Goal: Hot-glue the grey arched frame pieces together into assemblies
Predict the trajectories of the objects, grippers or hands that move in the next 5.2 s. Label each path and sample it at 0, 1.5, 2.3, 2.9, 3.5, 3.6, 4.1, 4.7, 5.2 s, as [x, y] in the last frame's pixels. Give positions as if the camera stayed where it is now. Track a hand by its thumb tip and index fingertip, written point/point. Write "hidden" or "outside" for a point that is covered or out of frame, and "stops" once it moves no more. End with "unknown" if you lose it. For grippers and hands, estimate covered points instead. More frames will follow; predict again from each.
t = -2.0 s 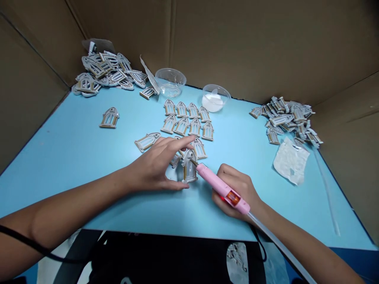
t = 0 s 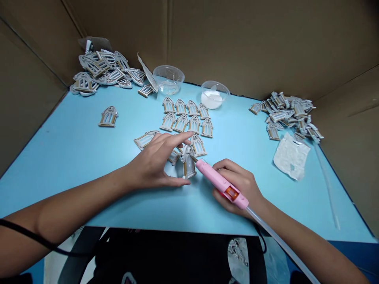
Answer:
pink hot glue gun: [221, 185] [233, 164] [239, 155] [238, 156] [236, 157] [237, 157] [240, 159] [222, 177] [222, 178]
grey arched frame piece: [188, 163] [189, 164] [189, 180] [190, 175] [187, 176] [184, 177] [185, 167] [189, 165] [188, 166]
left hand: [190, 181]/[194, 135] [190, 184]/[195, 139] [185, 191]/[181, 171] [182, 187]/[179, 170] [181, 192]/[183, 172] [181, 197]/[185, 168] [182, 181]/[190, 147] [185, 178]/[195, 144] [185, 178]/[195, 145]
right hand: [215, 184]/[217, 191] [225, 168]/[223, 170] [231, 161]/[228, 162] [229, 162]/[228, 163] [228, 162]/[228, 164] [228, 162]/[228, 165] [221, 165]/[224, 169] [215, 181]/[225, 187] [214, 181]/[219, 186]

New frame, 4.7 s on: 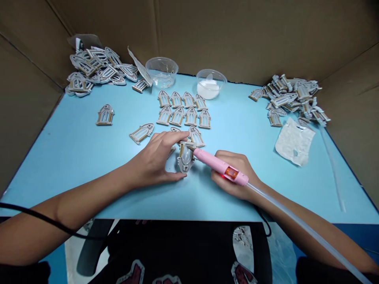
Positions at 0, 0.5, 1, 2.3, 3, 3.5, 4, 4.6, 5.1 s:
pink hot glue gun: [221, 167] [220, 168] [222, 167] [223, 168] [221, 168] [222, 166] [221, 159] [241, 138] [238, 140]
grey arched frame piece: [186, 157] [185, 158] [185, 156] [187, 156] [186, 156] [185, 155] [185, 154] [189, 167] [190, 162]
left hand: [184, 170]/[189, 136] [184, 171]/[190, 137] [184, 169]/[190, 136] [186, 169]/[191, 135] [184, 169]/[189, 136] [183, 168]/[190, 137] [183, 169]/[189, 136] [181, 179]/[180, 169] [183, 174]/[181, 163]
right hand: [214, 172]/[224, 177] [213, 172]/[218, 176] [213, 172]/[217, 175] [214, 171]/[220, 175] [214, 171]/[219, 174] [214, 171]/[216, 172] [219, 163]/[221, 166] [229, 142]/[229, 145] [227, 144]/[227, 146]

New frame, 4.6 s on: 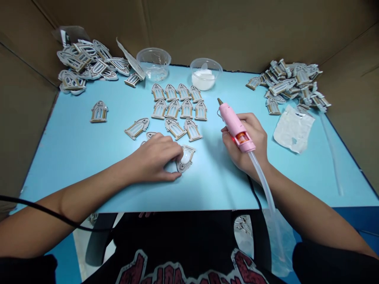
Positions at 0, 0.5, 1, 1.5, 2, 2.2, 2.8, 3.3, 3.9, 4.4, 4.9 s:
pink hot glue gun: [236, 127] [234, 129] [231, 131] [231, 128] [229, 129] [231, 128] [229, 130] [232, 130] [218, 161] [217, 162] [216, 163]
grey arched frame piece: [185, 159] [187, 154] [193, 160] [203, 164] [223, 112] [233, 87] stops
grey arched frame piece: [165, 146] [165, 146] [165, 146] [165, 146] [165, 146] [165, 146] [176, 158] [180, 152] [178, 148] [179, 151] [178, 152]
left hand: [179, 172]/[177, 162] [181, 167]/[178, 157] [190, 175]/[187, 153] [191, 182]/[196, 175] [194, 213]/[211, 178] [190, 185]/[195, 167] [175, 173]/[182, 156] [179, 166]/[181, 135] [179, 162]/[179, 121] [180, 162]/[184, 129] [179, 162]/[186, 129]
right hand: [225, 133]/[225, 135] [223, 134]/[223, 137] [221, 136]/[222, 138] [219, 136]/[221, 137] [219, 135]/[220, 136] [220, 135]/[221, 137] [219, 136]/[222, 138] [221, 136]/[221, 138] [210, 164]/[211, 167] [208, 165]/[217, 170] [208, 165]/[217, 171]

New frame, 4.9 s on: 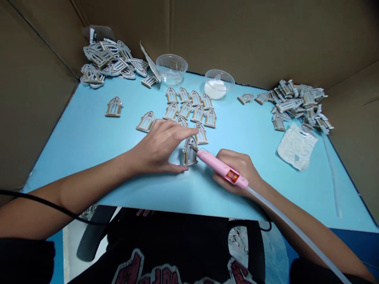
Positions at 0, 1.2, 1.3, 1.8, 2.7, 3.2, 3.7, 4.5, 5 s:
pink hot glue gun: [222, 168] [225, 167] [224, 167] [224, 167] [213, 173] [226, 151] [228, 149] [225, 159] [218, 168]
grey arched frame piece: [190, 152] [192, 151] [192, 150] [192, 151] [192, 151] [187, 162] [185, 160] [186, 153] [191, 154]
left hand: [186, 163]/[199, 132] [188, 163]/[198, 133] [187, 163]/[198, 133] [188, 161]/[196, 133] [189, 162]/[197, 137] [184, 171]/[188, 145] [178, 169]/[182, 155] [181, 169]/[189, 138] [186, 168]/[195, 141]
right hand: [214, 170]/[223, 176] [215, 170]/[222, 175] [215, 170]/[222, 175] [215, 169]/[221, 174] [220, 166]/[217, 169] [225, 156]/[228, 159] [224, 154]/[228, 158] [221, 161]/[225, 166] [214, 169]/[222, 176]

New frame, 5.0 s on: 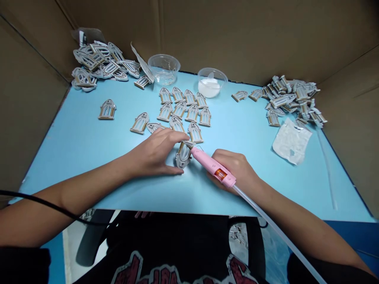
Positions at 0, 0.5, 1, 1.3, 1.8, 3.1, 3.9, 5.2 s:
pink hot glue gun: [213, 167] [215, 168] [216, 167] [216, 167] [214, 167] [217, 167] [217, 166] [219, 146]
grey arched frame piece: [184, 155] [184, 156] [185, 155] [185, 155] [184, 156] [185, 153] [185, 153] [187, 168]
left hand: [182, 169]/[188, 141] [185, 169]/[190, 142] [185, 169]/[189, 142] [185, 170]/[188, 142] [186, 171]/[188, 143] [186, 169]/[188, 141] [186, 169]/[186, 140] [181, 184]/[192, 151]
right hand: [210, 168]/[218, 174] [211, 169]/[220, 175] [212, 169]/[220, 176] [210, 169]/[220, 175] [209, 170]/[220, 176] [211, 169]/[221, 175] [212, 166]/[220, 174] [218, 152]/[221, 153]

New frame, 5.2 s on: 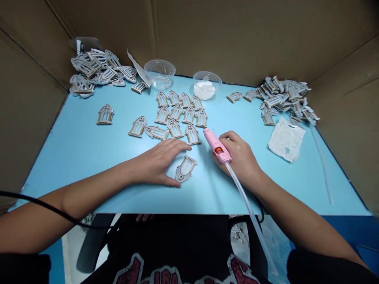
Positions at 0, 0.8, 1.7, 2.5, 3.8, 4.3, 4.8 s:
pink hot glue gun: [217, 146] [218, 143] [221, 144] [211, 169] stops
grey arched frame piece: [185, 169] [209, 152] [257, 108] stops
grey arched frame piece: [192, 135] [192, 135] [180, 160] [184, 155] stops
left hand: [180, 185]/[190, 151] [186, 189]/[189, 170] [177, 175]/[188, 141] [181, 167]/[187, 136] stops
right hand: [215, 152]/[218, 153] [216, 149]/[218, 151] [216, 149]/[219, 152] [206, 171]/[216, 175] [209, 170]/[219, 176] stops

